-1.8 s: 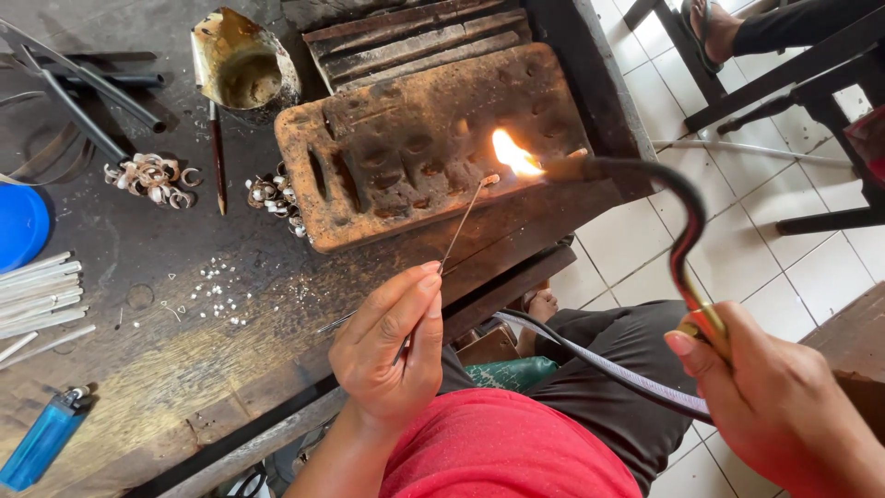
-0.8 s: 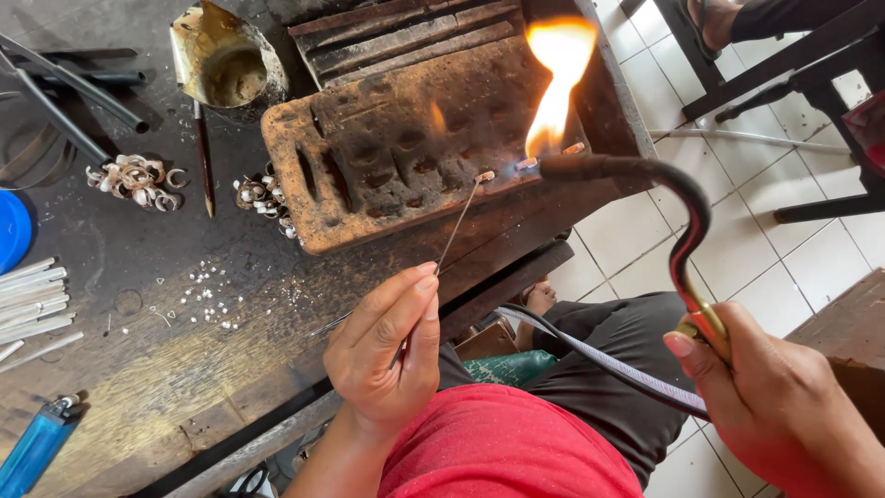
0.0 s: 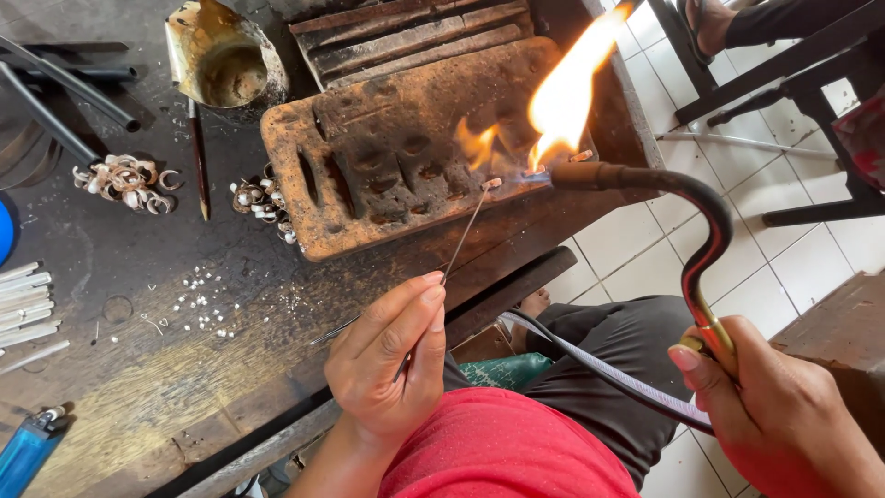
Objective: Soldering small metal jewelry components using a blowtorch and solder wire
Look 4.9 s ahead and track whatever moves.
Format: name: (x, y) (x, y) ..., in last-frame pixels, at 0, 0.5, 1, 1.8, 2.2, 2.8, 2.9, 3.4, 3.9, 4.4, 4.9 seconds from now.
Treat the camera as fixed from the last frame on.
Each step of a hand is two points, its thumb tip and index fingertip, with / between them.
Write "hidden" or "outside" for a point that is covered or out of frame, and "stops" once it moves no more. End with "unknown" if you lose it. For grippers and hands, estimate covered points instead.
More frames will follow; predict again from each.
curved-neck brass blowtorch: (720, 228) (717, 236) (717, 230) (750, 228) (692, 242) (690, 242) (707, 236) (699, 240) (699, 237) (698, 244) (713, 235)
right hand: (688, 357)/(716, 382) (685, 369)/(720, 385) (687, 356)/(691, 348) (702, 359)/(722, 369) (680, 366)/(715, 385) (679, 364)/(711, 382) (687, 363)/(724, 387) (686, 364)/(719, 383) (686, 362)/(725, 386) (684, 366)/(718, 383) (685, 358)/(717, 379)

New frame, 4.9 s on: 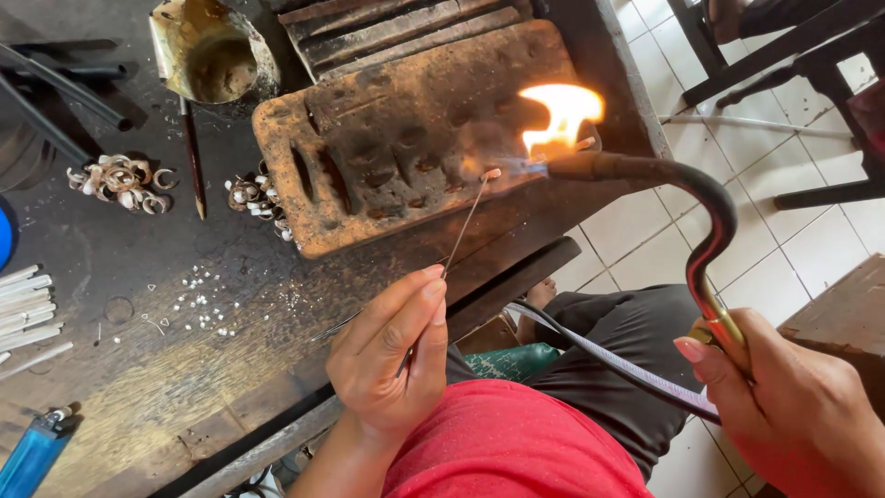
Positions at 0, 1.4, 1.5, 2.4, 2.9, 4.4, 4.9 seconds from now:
curved-neck brass blowtorch: (723, 221) (709, 229) (722, 223) (726, 224) (717, 228) (743, 220) (729, 226)
right hand: (694, 349)/(728, 370) (690, 359)/(719, 371) (690, 357)/(725, 380) (690, 359)/(719, 371) (689, 360)/(736, 386) (687, 359)/(697, 361) (680, 359)/(701, 372)

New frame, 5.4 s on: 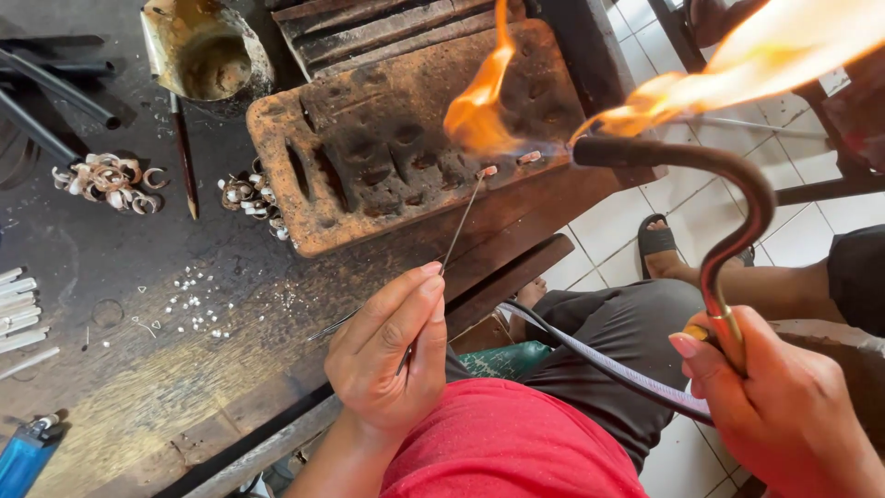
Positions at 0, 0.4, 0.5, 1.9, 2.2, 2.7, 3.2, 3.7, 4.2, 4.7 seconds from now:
curved-neck brass blowtorch: (761, 208) (823, 194) (774, 208) (719, 221) stops
right hand: (689, 346)/(698, 348) (707, 344)/(716, 344) (696, 351)/(707, 355) (672, 353)/(694, 358) stops

